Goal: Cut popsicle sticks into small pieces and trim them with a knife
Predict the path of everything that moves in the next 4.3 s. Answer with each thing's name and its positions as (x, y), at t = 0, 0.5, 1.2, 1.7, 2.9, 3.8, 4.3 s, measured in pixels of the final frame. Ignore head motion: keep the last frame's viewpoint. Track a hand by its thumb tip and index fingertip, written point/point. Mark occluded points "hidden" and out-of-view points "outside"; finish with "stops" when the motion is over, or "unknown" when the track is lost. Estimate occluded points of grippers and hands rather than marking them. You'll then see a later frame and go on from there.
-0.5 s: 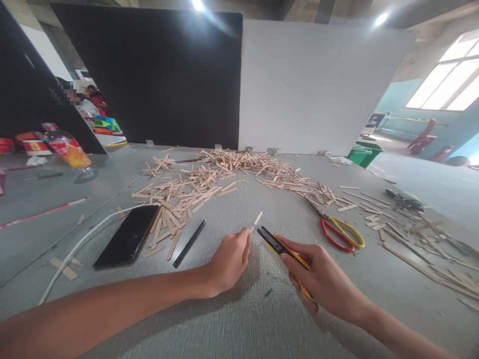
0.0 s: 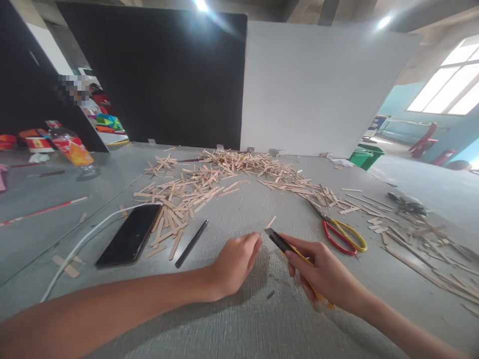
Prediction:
short wooden popsicle stick: (269, 225) (271, 228) (267, 232) (267, 230) (265, 235) (265, 228) (267, 229)
left hand: (265, 245)/(261, 252) (255, 237)/(257, 221) (254, 235)/(256, 217) (249, 241)/(264, 214) (262, 245)/(272, 230) (261, 242)/(270, 227) (260, 247)/(270, 228)
right hand: (283, 252)/(272, 236) (296, 247)/(282, 225) (291, 255)/(275, 233) (292, 256)/(276, 233) (290, 265)/(274, 241) (287, 258)/(272, 236) (282, 263)/(269, 240)

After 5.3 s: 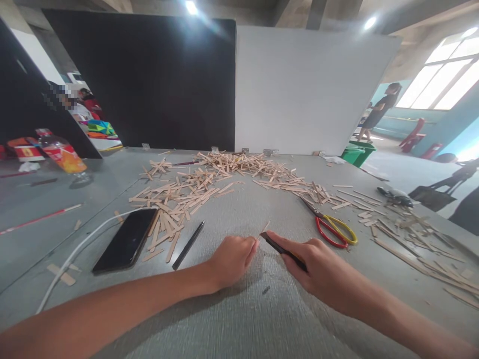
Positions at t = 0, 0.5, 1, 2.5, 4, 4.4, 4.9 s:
yellow and black utility knife: (290, 256) (285, 261) (282, 265) (283, 250) (279, 245) (279, 250) (280, 257)
short wooden popsicle stick: (264, 230) (261, 231) (261, 232) (269, 238) (265, 236) (264, 242) (273, 262)
left hand: (259, 256)/(255, 250) (258, 254)/(254, 249) (259, 254)/(256, 247) (263, 254)/(258, 251) (250, 241)/(260, 234) (260, 243)/(261, 223) (263, 250)/(267, 233)
right hand: (283, 255)/(265, 236) (278, 257)/(263, 238) (277, 260)/(264, 239) (280, 248)/(279, 257) (275, 250)/(280, 254) (277, 254)/(280, 261) (278, 262)/(286, 271)

